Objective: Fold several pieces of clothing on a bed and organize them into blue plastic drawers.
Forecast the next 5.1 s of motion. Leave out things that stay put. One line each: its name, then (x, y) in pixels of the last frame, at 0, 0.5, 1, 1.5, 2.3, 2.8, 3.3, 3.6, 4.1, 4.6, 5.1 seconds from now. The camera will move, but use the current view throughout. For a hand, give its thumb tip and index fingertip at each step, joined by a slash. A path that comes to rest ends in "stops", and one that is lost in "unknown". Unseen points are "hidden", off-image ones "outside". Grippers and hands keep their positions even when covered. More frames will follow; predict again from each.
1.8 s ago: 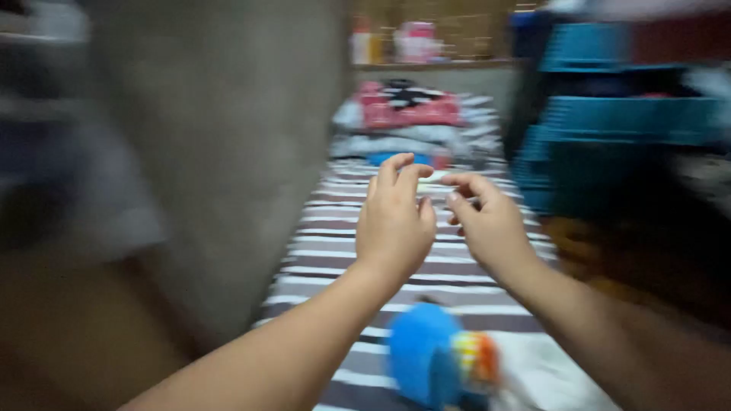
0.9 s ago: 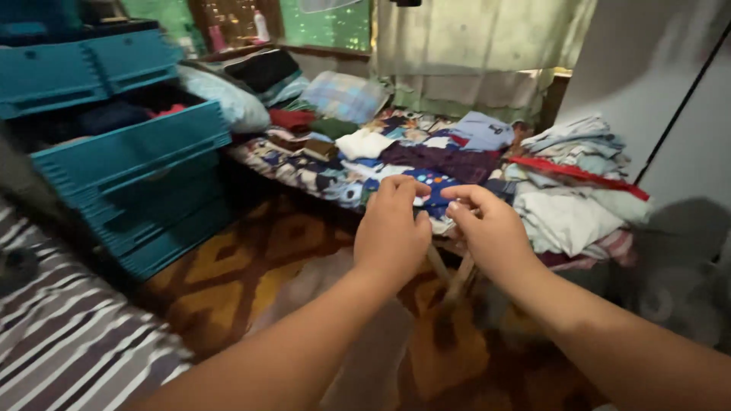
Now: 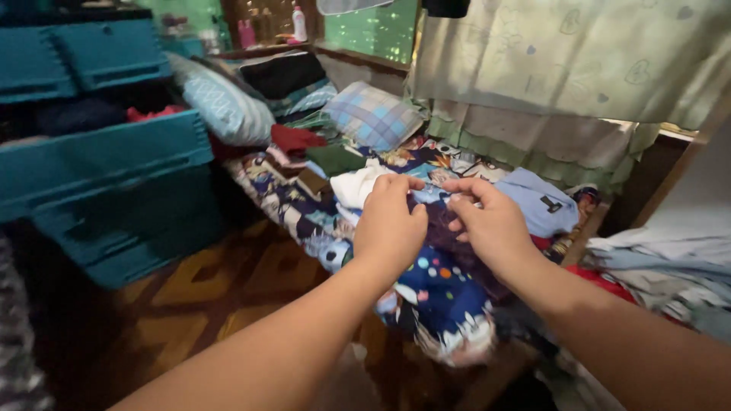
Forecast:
maroon plaid shirt: (443, 232) (443, 232) (443, 232) (461, 225) (447, 213) (456, 210) (457, 222) (460, 231) (458, 220) (468, 215) (456, 224)
left hand: (420, 208)/(417, 189) (402, 138)/(406, 128) (452, 200)/(450, 198) (482, 196)/(475, 199) (489, 203)/(485, 202) (553, 207)/(554, 205) (530, 240)/(540, 243) (457, 216)/(461, 208) (429, 209)/(434, 210) (429, 212)/(436, 213) (441, 208)/(438, 208)
right hand: (453, 201)/(445, 190) (457, 147)/(458, 142) (509, 211)/(516, 205) (480, 247)/(506, 222) (500, 256)/(506, 240) (557, 248)/(542, 253) (555, 251)/(571, 249) (549, 226)/(566, 224) (533, 218)/(538, 218) (585, 204)/(583, 207) (473, 201)/(469, 187)

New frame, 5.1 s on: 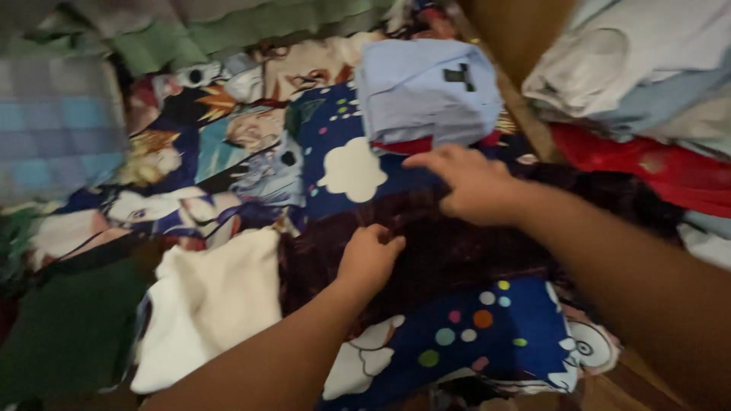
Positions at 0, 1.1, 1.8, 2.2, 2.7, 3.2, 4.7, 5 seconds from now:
maroon plaid shirt: (445, 245) (426, 235) (473, 230) (466, 239) (446, 239) (387, 251) (380, 262) (369, 259)
left hand: (401, 242)/(386, 235) (497, 211)/(485, 194) (593, 185)/(565, 182) (643, 160)/(582, 161) (609, 169)/(542, 165) (320, 230)/(327, 235) (289, 219)/(273, 215) (398, 259)/(398, 235)
right hand: (452, 205)/(414, 178) (572, 219)/(590, 160) (657, 193)/(666, 164) (630, 180)/(640, 169) (612, 138)/(559, 165) (418, 187)/(409, 169) (435, 175)/(448, 179) (406, 217)/(409, 205)

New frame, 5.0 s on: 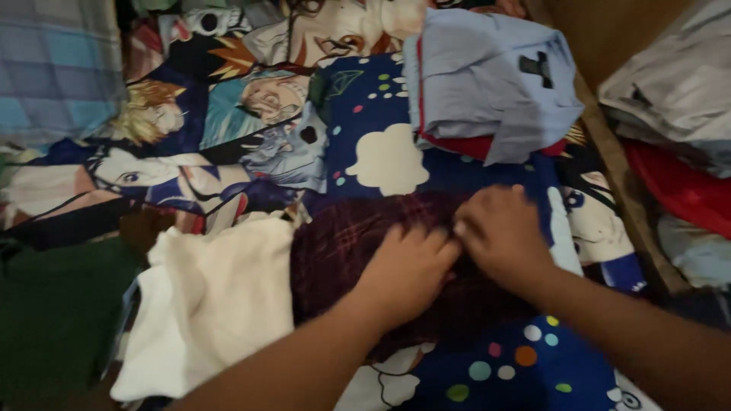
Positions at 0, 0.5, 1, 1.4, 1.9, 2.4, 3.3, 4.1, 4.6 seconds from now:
maroon plaid shirt: (411, 268) (415, 265) (415, 265) (411, 268) (511, 242) (521, 228) (439, 217) (435, 216) (440, 226)
left hand: (449, 276)/(452, 248) (428, 281)/(421, 269) (343, 312)/(317, 237) (427, 322)/(439, 238) (476, 291)/(473, 228) (530, 257)/(509, 206) (381, 172)/(377, 177) (422, 141)/(391, 147) (451, 253)/(437, 184)
right hand: (460, 226)/(465, 212) (467, 231)/(474, 189) (449, 262)/(445, 212) (469, 242)/(462, 231) (596, 238)/(599, 213) (584, 219)/(609, 200) (426, 258)/(422, 197) (406, 263)/(397, 211) (478, 230)/(485, 191)

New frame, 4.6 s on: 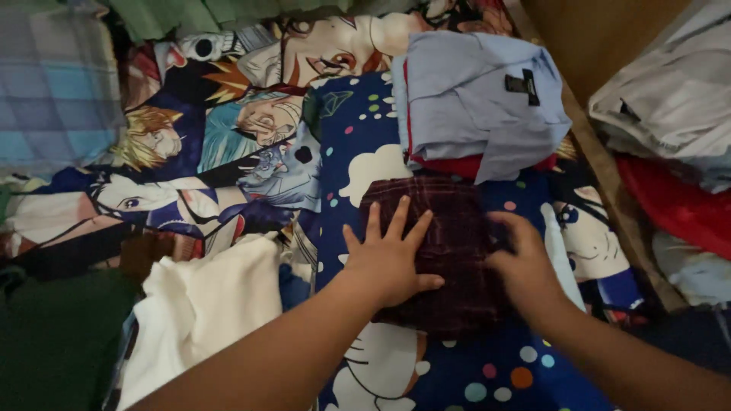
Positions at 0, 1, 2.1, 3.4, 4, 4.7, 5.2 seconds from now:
maroon plaid shirt: (434, 253) outside hidden outside outside outside hidden
left hand: (445, 282)/(429, 210) outside unknown
right hand: (474, 256)/(479, 215) outside unknown

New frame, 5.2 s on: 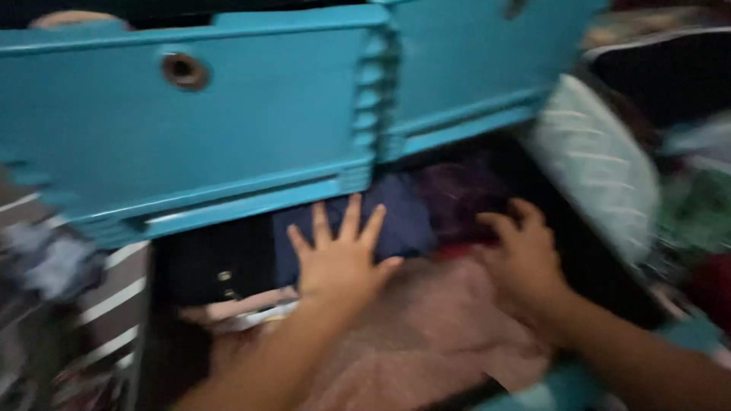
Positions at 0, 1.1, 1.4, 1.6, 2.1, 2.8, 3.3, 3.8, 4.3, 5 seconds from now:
left hand: (397, 263)/(380, 203) outside unknown
right hand: (480, 253)/(485, 218) outside unknown

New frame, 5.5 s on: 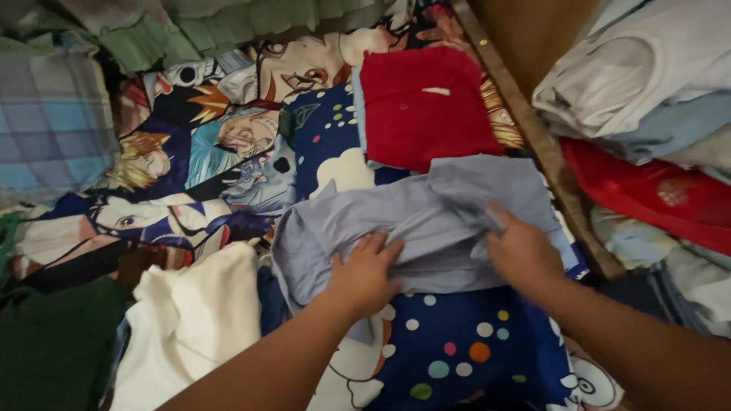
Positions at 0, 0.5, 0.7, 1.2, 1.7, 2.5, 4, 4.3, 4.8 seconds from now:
light blue collared shirt: (411, 234) (415, 231) (422, 229) (435, 237) (423, 234) (391, 238) (373, 252) (387, 255) (396, 241)
left hand: (398, 288)/(400, 243) (401, 283)/(385, 257) (427, 238)/(417, 225) (478, 177)/(470, 175) (519, 181)/(499, 173) (485, 205)/(471, 178) (291, 217)/(270, 214) (367, 217)/(352, 189) (322, 191)/(319, 173)
right hand: (487, 237)/(489, 205) (526, 205)/(512, 213) (525, 209)/(521, 216) (515, 205)/(507, 219) (540, 199)/(512, 226) (502, 211)/(493, 195) (430, 213)/(432, 173) (418, 189)/(418, 178) (453, 182)/(474, 166)

